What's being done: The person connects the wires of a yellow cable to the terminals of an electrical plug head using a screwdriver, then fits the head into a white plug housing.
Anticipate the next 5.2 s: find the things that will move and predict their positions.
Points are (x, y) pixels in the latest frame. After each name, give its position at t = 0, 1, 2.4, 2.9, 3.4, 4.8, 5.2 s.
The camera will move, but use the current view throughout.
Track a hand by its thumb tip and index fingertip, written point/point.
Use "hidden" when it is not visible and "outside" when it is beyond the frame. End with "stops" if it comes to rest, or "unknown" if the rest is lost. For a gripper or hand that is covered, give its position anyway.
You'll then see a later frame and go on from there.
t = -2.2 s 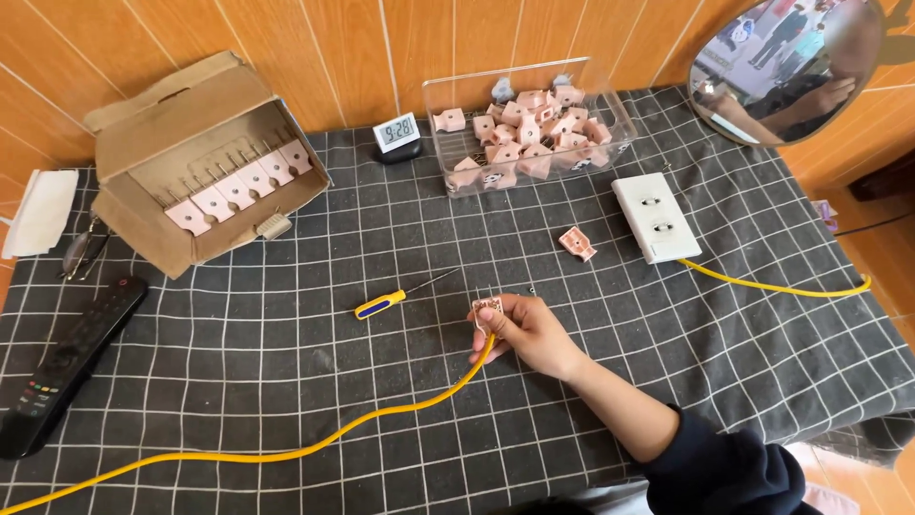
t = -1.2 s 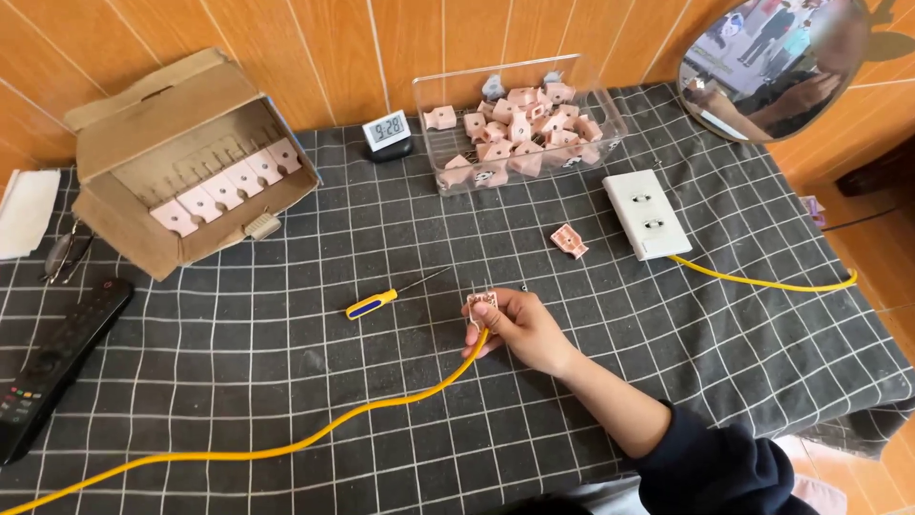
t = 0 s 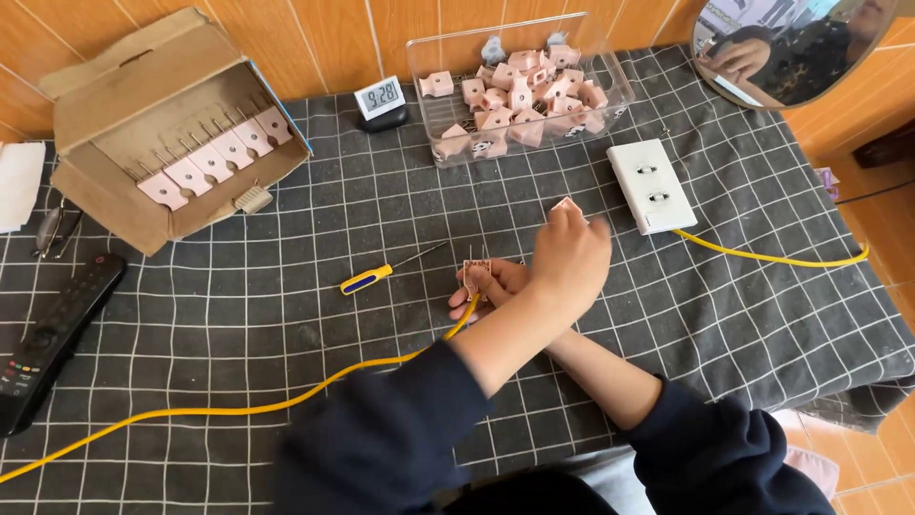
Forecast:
pink plug head with prongs: (476, 270) (475, 275) (486, 272) (487, 273) (493, 275) (489, 285) (488, 286)
pink plug cover: (566, 209) hidden (456, 259) (454, 276) hidden (486, 285) (487, 285)
left hand: (595, 237)/(590, 236) (600, 308)/(598, 307) (453, 252)/(462, 243) (421, 273)/(438, 248) (454, 304)/(452, 282) (486, 303)/(495, 279) (481, 308)/(495, 283)
right hand: (472, 266)/(458, 274) (472, 275)/(459, 281) (482, 269)/(464, 278) (483, 269)/(465, 279) (487, 270)/(469, 279) (487, 284)/(471, 290) (492, 297)/(469, 285)

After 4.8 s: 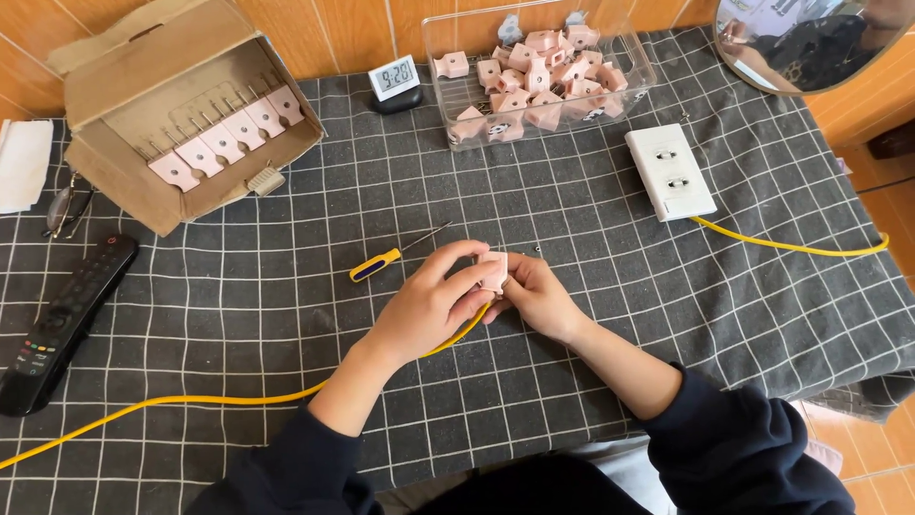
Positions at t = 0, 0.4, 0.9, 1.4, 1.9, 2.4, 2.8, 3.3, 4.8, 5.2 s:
pink plug head with prongs: (493, 272) (493, 273) (497, 271) (466, 360) (468, 321) (486, 268) (486, 277) (464, 266) (478, 276) (473, 269)
pink plug cover: (492, 270) (492, 271) (496, 270) (466, 360) (468, 321) (486, 268) (486, 277) (464, 266) (475, 276) (473, 269)
long yellow cable: (254, 401) (259, 402) (260, 403) (233, 403) (236, 397) (252, 396) (255, 400) (253, 399) stops
tiny metal screw: hidden hidden hidden hidden hidden (467, 273) (483, 284) hidden hidden hidden
left hand: (491, 290)/(501, 265) (485, 295)/(500, 270) (492, 301)/(502, 256) (522, 271)/(541, 261) (449, 272)/(450, 278) (465, 278)/(456, 277) (481, 290)/(472, 271) (470, 276)/(463, 235) (481, 286)/(476, 247) (476, 282)/(468, 235)
right hand: (491, 271)/(476, 277) (497, 285)/(473, 273) (480, 279)/(477, 280) (464, 358)/(447, 340) (459, 336)/(452, 312) (470, 283)/(466, 265) (476, 298)/(480, 247) (474, 303)/(489, 224) (481, 264)/(469, 268) (470, 299)/(473, 276)

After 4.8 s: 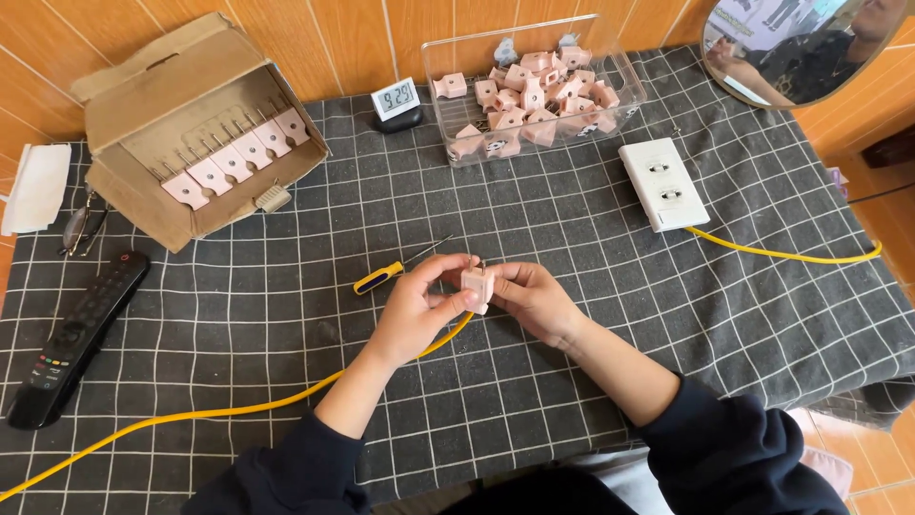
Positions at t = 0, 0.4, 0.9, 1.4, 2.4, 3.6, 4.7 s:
pink plug head with prongs: (478, 286) (473, 279) (514, 250) (519, 246) (514, 252) (508, 249) (505, 251)
pink plug cover: (475, 286) (473, 279) (514, 250) (519, 246) (511, 252) (505, 249) (502, 251)
long yellow cable: (250, 409) (253, 407) (261, 404) (272, 396) (272, 388) (264, 387) (264, 392)
yellow and blue screwdriver: (393, 270) (393, 270) (397, 269) (448, 289) (444, 283) (435, 278) (436, 275)
left hand: (480, 295)/(475, 257) (475, 291)/(467, 246) (381, 292)/(389, 263) (449, 301)/(449, 285) (449, 297)/(449, 281) (433, 279)/(429, 262) (432, 279)/(438, 268)
right hand: (481, 274)/(468, 279) (469, 308)/(473, 286) (504, 268)/(508, 261) (509, 262)/(516, 254) (503, 274)/(521, 261) (495, 269)/(512, 259) (495, 269)/(508, 262)

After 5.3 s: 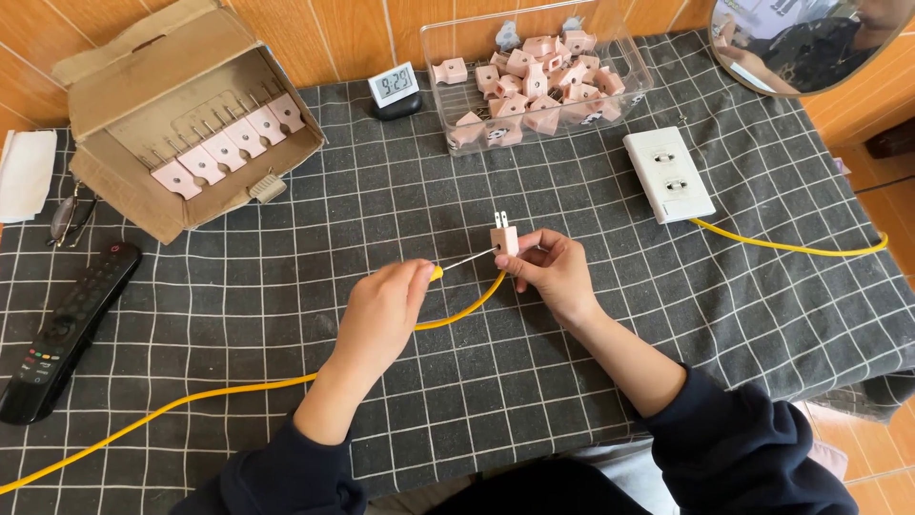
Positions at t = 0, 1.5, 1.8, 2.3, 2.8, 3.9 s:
pink plug head with prongs: (505, 242) (508, 238) (520, 240) (489, 300) (465, 277) (459, 273)
pink plug cover: (502, 242) (505, 237) (519, 240) (489, 300) (465, 277) hidden
long yellow cable: (260, 386) (262, 389) (272, 390) (239, 385) (229, 351) (239, 388)
yellow and blue screwdriver: (435, 272) (375, 247) stops
white socket block with yellow lead: (669, 175) (669, 175) (669, 175) (669, 175) (654, 177) (488, 287)
left hand: (431, 270)/(433, 267) (412, 267)/(413, 247) (511, 374)/(526, 335) (483, 317)/(482, 290) (460, 287)/(460, 265) (477, 298)/(468, 270)
right hand: (495, 259)/(511, 252) (504, 248)/(507, 238) (533, 236)/(514, 211) (535, 241)/(535, 230) (626, 215)/(685, 196) (507, 338)/(493, 251)

